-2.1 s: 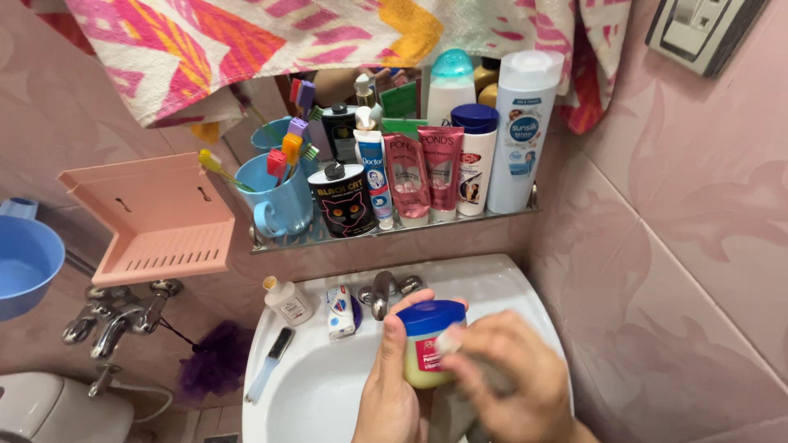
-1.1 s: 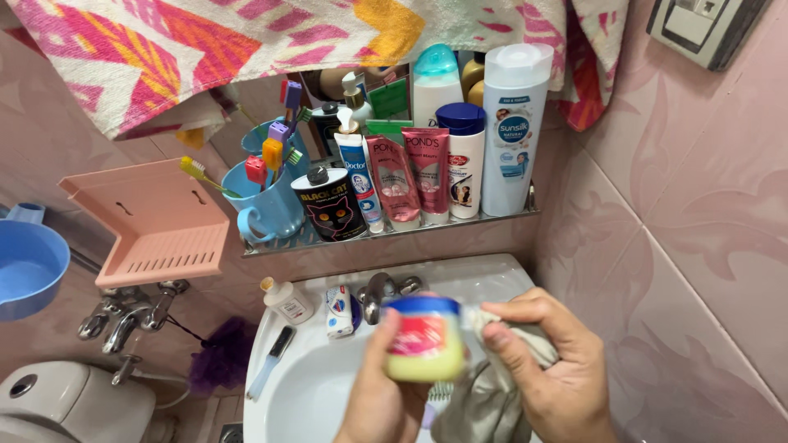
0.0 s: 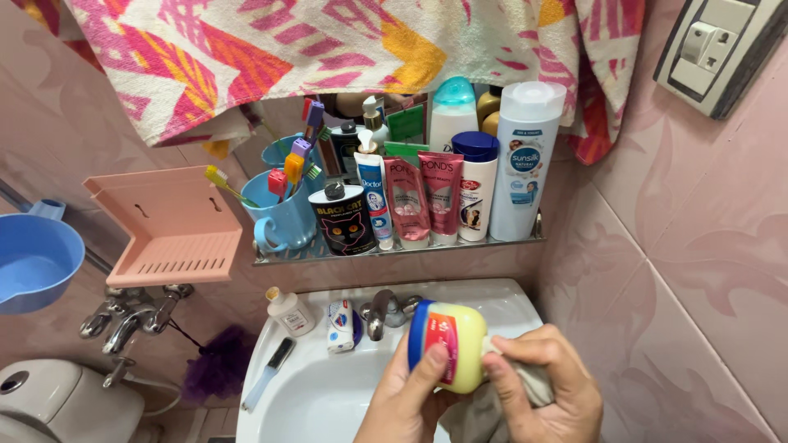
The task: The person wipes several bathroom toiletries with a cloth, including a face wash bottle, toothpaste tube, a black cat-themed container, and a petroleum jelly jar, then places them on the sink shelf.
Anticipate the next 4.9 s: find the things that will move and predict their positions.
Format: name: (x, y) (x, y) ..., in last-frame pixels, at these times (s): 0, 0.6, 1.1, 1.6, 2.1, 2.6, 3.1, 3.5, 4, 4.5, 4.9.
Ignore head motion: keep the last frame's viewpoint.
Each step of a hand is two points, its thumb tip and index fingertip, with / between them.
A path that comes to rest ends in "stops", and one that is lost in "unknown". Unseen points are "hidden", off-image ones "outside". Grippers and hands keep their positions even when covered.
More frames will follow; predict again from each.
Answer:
petroleum jelly jar with blue lid: (447, 347) (454, 341) (433, 351) (444, 367) (446, 375) (474, 398) (468, 400) (472, 398) (464, 397) (456, 396) (447, 378)
grey-beige cloth: (495, 400) (498, 399) (511, 396) (535, 425) (553, 439) (551, 426) (510, 422) (514, 408) (512, 417) (512, 421) (498, 430)
left hand: (433, 344)/(442, 313) (422, 331)/(455, 317) (459, 375)/(432, 320) (471, 396)/(448, 334) (476, 410)/(454, 342) (503, 439)/(480, 360) (470, 434)/(478, 362) (485, 427)/(479, 358) (480, 420)/(475, 355) (483, 422)/(481, 355) (464, 409)/(454, 343)
right hand: (488, 358)/(496, 345) (501, 350)/(499, 330) (521, 356)/(519, 333) (593, 388)/(568, 375) (634, 424)/(605, 403) (587, 404)/(604, 397) (481, 413)/(509, 403) (502, 385)/(507, 364) (475, 388)/(491, 372) (466, 413)/(474, 378) (476, 406)/(473, 378)

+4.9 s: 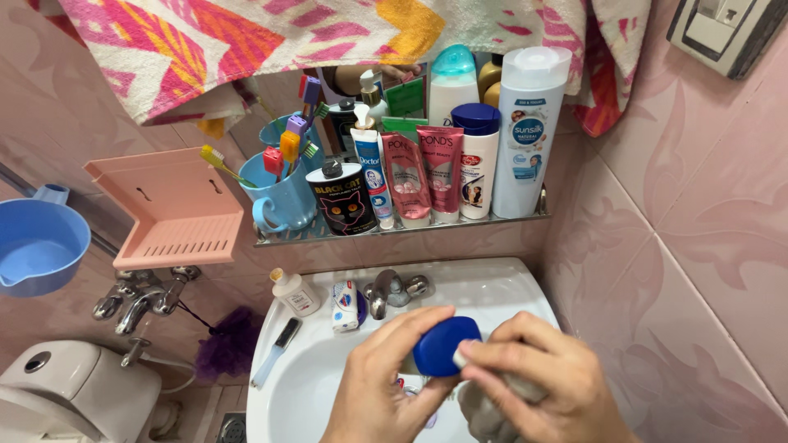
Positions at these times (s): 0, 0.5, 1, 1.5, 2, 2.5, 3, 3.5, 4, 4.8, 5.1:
petroleum jelly jar with blue lid: (443, 348) (447, 355) (452, 351) (451, 353) (439, 345) (453, 358) (459, 370) (426, 340) (449, 360) (443, 349) (442, 348)
grey-beige cloth: (495, 400) (500, 391) (520, 378) (533, 378) (521, 390) (513, 388) (507, 389) (522, 382) (505, 385) (512, 385) (512, 385)
left hand: (461, 379)/(450, 313) (473, 386)/(458, 315) (483, 387)/(458, 310) (481, 394)/(454, 316) (476, 383)/(447, 308) (481, 387)/(457, 314) (479, 393)/(475, 326) (452, 372)/(436, 305) (478, 391)/(458, 320) (475, 379)/(454, 313) (470, 380)/(450, 315)
right hand: (473, 376)/(470, 348) (481, 359)/(479, 331) (500, 344)/(499, 323) (524, 333)/(523, 315) (525, 352)/(518, 343) (508, 354)/(500, 340) (475, 367)/(475, 344) (486, 361)/(481, 338) (483, 350)/(478, 325) (498, 341)/(493, 320) (498, 341)/(493, 319)

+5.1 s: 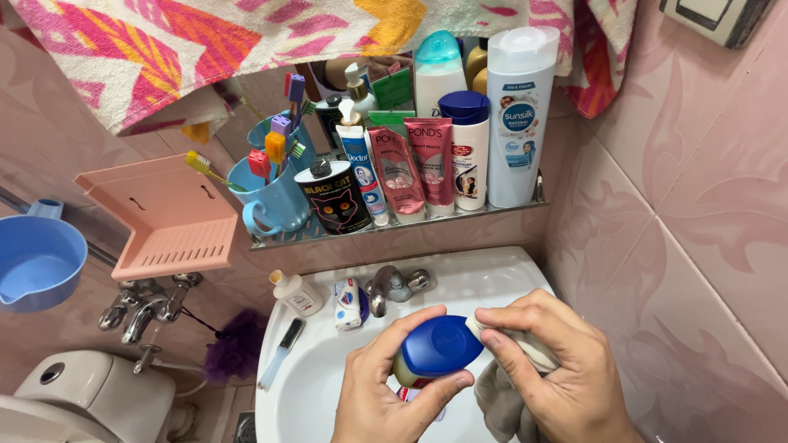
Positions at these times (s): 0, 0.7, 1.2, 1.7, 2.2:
petroleum jelly jar with blue lid: (437, 349) (395, 348) (429, 353) (430, 326) (403, 323)
grey-beige cloth: (507, 384) (506, 387) (497, 393) (495, 390) (475, 395)
left hand: (466, 381)/(444, 316) (347, 315)/(407, 299) (399, 320)/(426, 302) (398, 315)/(415, 294) (372, 313)/(386, 291)
right hand: (492, 340)/(486, 318) (500, 344)/(499, 325) (482, 355)/(478, 333) (479, 346)/(475, 325) (461, 360)/(456, 341)

